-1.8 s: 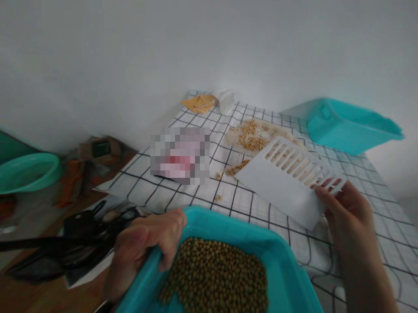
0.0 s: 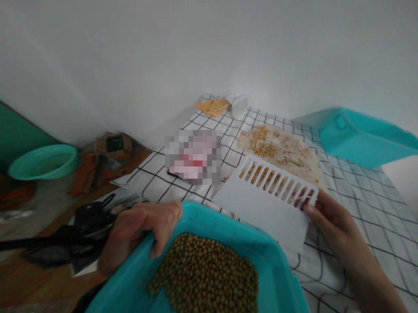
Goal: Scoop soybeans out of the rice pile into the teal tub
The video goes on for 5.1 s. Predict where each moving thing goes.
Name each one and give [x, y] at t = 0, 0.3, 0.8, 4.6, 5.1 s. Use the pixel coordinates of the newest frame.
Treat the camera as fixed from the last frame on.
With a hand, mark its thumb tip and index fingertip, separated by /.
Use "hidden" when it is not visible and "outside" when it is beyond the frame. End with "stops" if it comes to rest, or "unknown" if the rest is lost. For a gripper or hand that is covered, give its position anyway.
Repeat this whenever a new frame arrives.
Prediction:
white slotted plastic scraper: [270, 199] [259, 195] [267, 195] [301, 183] [295, 187]
teal tub with soybeans: [204, 267] [207, 266] [208, 269] hidden [231, 265]
left hand: [143, 207]/[150, 259] [151, 202]/[153, 259] [147, 208]/[152, 260] unknown
right hand: [301, 204]/[291, 196] [285, 190]/[275, 186] [295, 190]/[286, 183] [340, 191]/[332, 190] [332, 194]/[324, 197]

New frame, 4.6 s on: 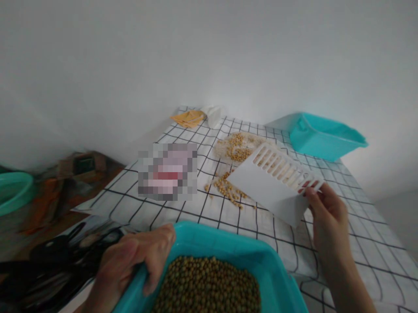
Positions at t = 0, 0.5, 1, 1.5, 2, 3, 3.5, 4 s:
white slotted plastic scraper: [276, 183] [269, 187] [266, 189] [266, 191] [265, 190] [259, 201] [254, 204] [258, 201]
teal tub with soybeans: hidden [209, 278] [210, 280] [212, 281] [234, 286] stops
right hand: [306, 186]/[301, 186] [299, 189]/[294, 194] [297, 191]/[292, 196] [297, 189]/[293, 190] [296, 190]/[292, 190] [287, 193]/[284, 193] [280, 194]/[277, 195] [288, 191]/[285, 191]

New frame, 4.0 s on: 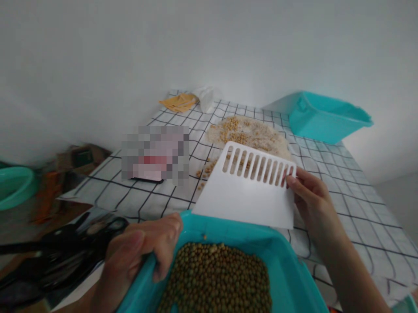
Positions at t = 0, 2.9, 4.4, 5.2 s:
white slotted plastic scraper: [250, 187] [292, 200] [266, 194] [264, 191]
teal tub with soybeans: [219, 271] [222, 274] [201, 275] [189, 274]
left hand: [146, 224]/[156, 279] [154, 232]/[161, 281] [129, 226]/[144, 279] [122, 227]/[138, 282]
right hand: [281, 176]/[279, 176] [320, 191]/[316, 192] [290, 183]/[285, 181] [287, 180]/[282, 175]

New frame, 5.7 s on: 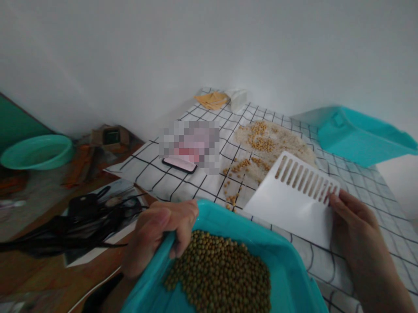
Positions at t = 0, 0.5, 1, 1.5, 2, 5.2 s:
white slotted plastic scraper: [296, 198] [288, 197] [296, 191] [285, 199] [284, 201] hidden
teal tub with soybeans: [221, 266] [220, 267] [218, 266] [217, 268] [216, 267] [197, 259]
left hand: [170, 205]/[171, 259] [172, 208]/[170, 263] [172, 211]/[171, 261] [171, 215]/[173, 265] [173, 209]/[173, 264] [149, 200]/[152, 251]
right hand: [322, 194]/[316, 188] [319, 193]/[312, 188] [324, 193]/[321, 188] [316, 195]/[311, 188] [316, 200]/[309, 190] unknown

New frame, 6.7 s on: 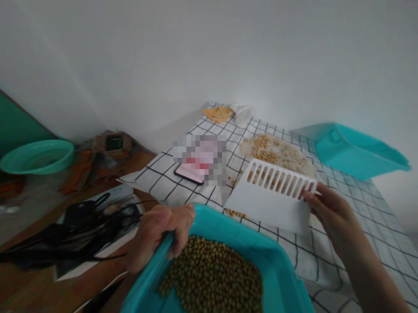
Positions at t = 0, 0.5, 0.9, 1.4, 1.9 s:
white slotted plastic scraper: [273, 197] [274, 204] [270, 205] [287, 201] [281, 198]
right hand: [303, 191]/[295, 188] [302, 197]/[294, 192] [296, 198]/[288, 198] [315, 200]/[311, 194] [314, 202]/[309, 199]

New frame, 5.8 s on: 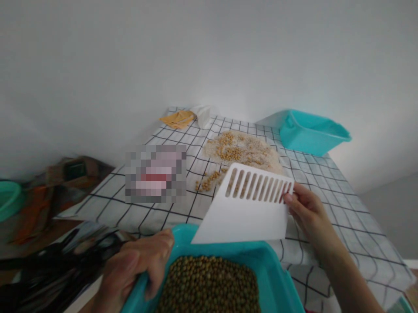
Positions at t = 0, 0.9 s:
white slotted plastic scraper: [249, 206] [265, 182]
right hand: [280, 193]/[272, 189] [290, 184]/[288, 182]

